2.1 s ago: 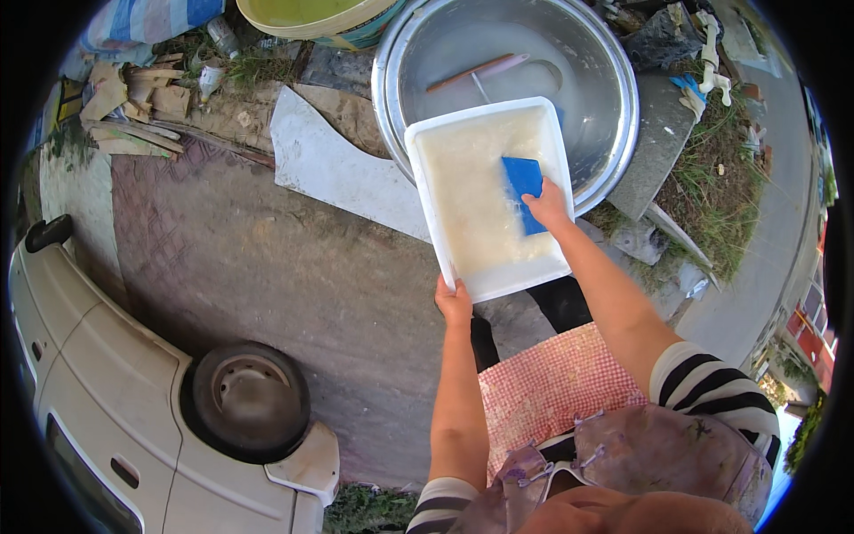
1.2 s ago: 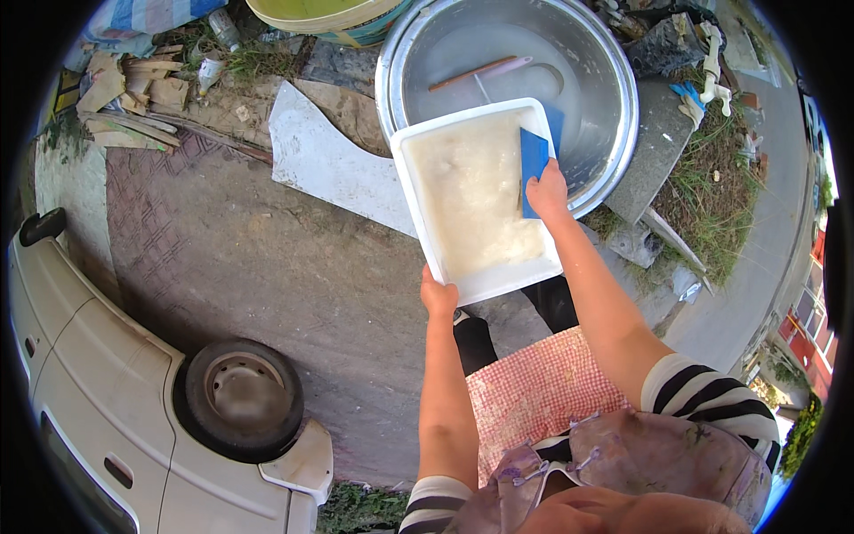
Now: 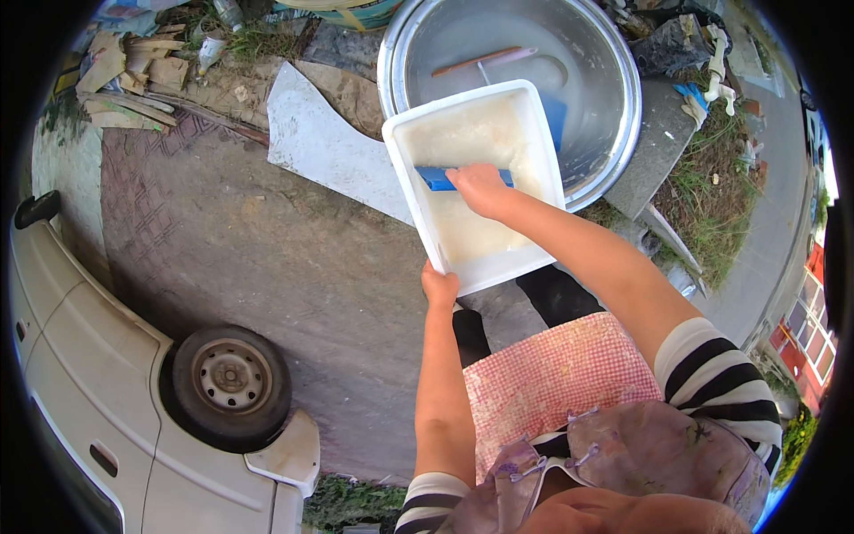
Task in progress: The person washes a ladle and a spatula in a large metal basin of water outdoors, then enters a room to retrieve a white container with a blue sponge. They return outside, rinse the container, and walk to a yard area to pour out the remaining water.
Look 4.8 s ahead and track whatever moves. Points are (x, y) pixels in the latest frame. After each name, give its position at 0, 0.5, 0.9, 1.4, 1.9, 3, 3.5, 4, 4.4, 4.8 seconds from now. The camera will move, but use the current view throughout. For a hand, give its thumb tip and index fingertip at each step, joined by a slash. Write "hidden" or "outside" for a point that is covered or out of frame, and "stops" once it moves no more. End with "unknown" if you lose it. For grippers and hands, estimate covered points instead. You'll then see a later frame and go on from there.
white rectangular plastic tub: (475, 188) (475, 189) (483, 187) (481, 190) (474, 192) (474, 196) (479, 196) (478, 198) (431, 257) (228, 422)
blue sponge pad: (458, 178) (487, 230) (496, 249) (481, 165) (454, 158) (475, 227) (502, 208) (541, 167) (509, 183) (203, 359)
left hand: (448, 272)/(442, 253) (445, 267)/(437, 256) (440, 231)/(429, 221) (440, 233)/(435, 220) (436, 237)/(432, 225) (432, 242)/(428, 230) (434, 241)/(430, 230) (430, 244)/(426, 229) (396, 325)/(390, 308) (258, 458)/(245, 440)
right hand: (464, 187)/(460, 182) (488, 244)/(481, 237) (498, 248)/(491, 248) (495, 167)/(485, 161) (463, 162)/(446, 157) (484, 232)/(473, 225) (509, 214)/(509, 195) (549, 155)/(553, 150) (533, 174)/(532, 145) (165, 365)/(186, 301)

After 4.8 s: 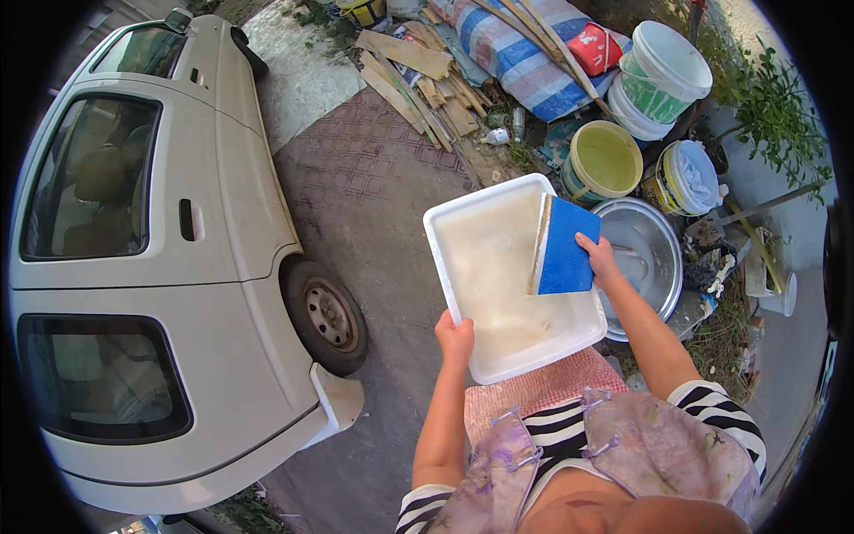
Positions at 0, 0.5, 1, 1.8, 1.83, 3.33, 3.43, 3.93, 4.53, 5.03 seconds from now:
white rectangular plastic tub: (515, 278) (367, 194) (289, 71) (258, 2) (256, 1) (207, 14) (204, 16) (193, 23) (189, 22) (191, 16)
blue sponge pad: (564, 246) (394, 161) (308, 47) outside outside (208, 10) (205, 12) (197, 18) (193, 16) (197, 10)
left hand: (465, 321)/(465, 308) (335, 250)/(334, 241) (263, 105)/(264, 100) (239, 19)/(239, 17) (238, 17)/(238, 15) (201, 22)/(200, 23) (199, 23)/(198, 25) (187, 31)/(186, 31) (183, 30)/(182, 30) (185, 22)/(185, 21)
right hand: (576, 235)/(574, 232) (396, 142)/(398, 146) (311, 34)/(315, 39) outside outside (207, 7)/(208, 9) (205, 9)/(206, 12) (197, 16)/(198, 17) (193, 14)/(194, 15) (198, 7)/(199, 8)

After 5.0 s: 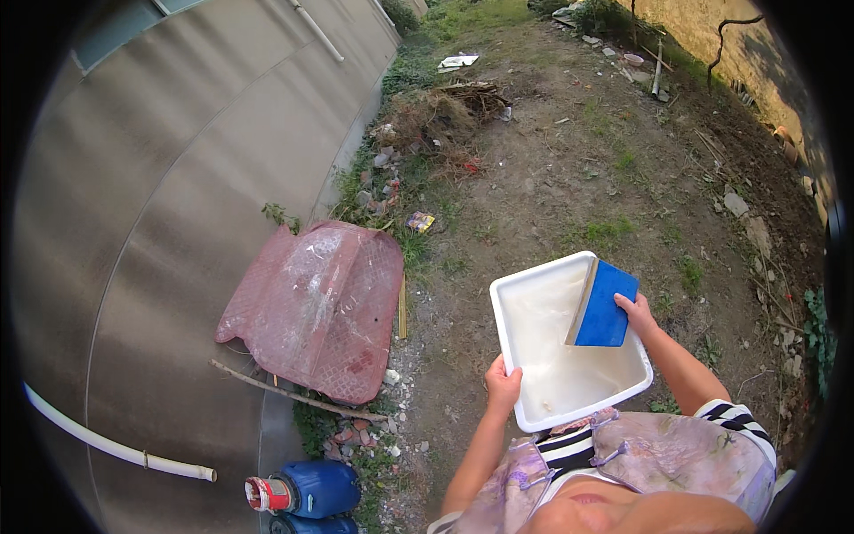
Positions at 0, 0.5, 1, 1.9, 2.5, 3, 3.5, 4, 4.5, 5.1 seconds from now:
white rectangular plastic tub: (568, 342) (529, 188) (525, 123) (517, 103) (492, 53) (533, 74) (537, 129) (536, 204) (635, 257) (689, 259)
blue sponge pad: (602, 304) (557, 171) (558, 122) (541, 94) (494, 34) (554, 64) (556, 135) (542, 218) (474, 321) (600, 465)
left hand: (520, 367)/(517, 350) (490, 195)/(492, 186) (496, 121)/(500, 116) (499, 102)/(502, 106) (480, 64)/(486, 64) (514, 77)/(519, 81) (544, 112)/(544, 121) (553, 192)/(551, 202) (621, 223)/(623, 229) (669, 255)/(669, 256)
right hand: (617, 294)/(614, 292) (567, 163)/(568, 166) (565, 115)/(570, 119) (543, 86)/(548, 91) (493, 29)/(499, 31) (555, 59)/(561, 63) (554, 131)/(560, 138) (533, 213)/(536, 228) (468, 319)/(474, 331) (596, 470)/(593, 466)

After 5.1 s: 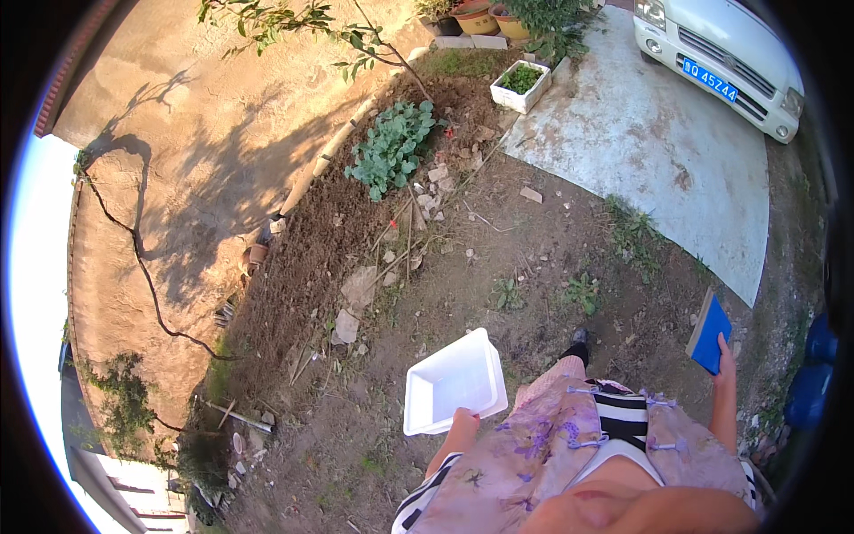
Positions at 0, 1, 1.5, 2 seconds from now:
white rectangular plastic tub: (455, 383) (574, 70) outside outside
blue sponge pad: (710, 332) (654, 63) (668, 36) outside
left hand: (467, 408)/(468, 407) (563, 85)/(560, 91) outside/(583, 0) outside
right hand: (720, 335)/(710, 335) (660, 63)/(658, 68) (669, 34)/(672, 39) outside

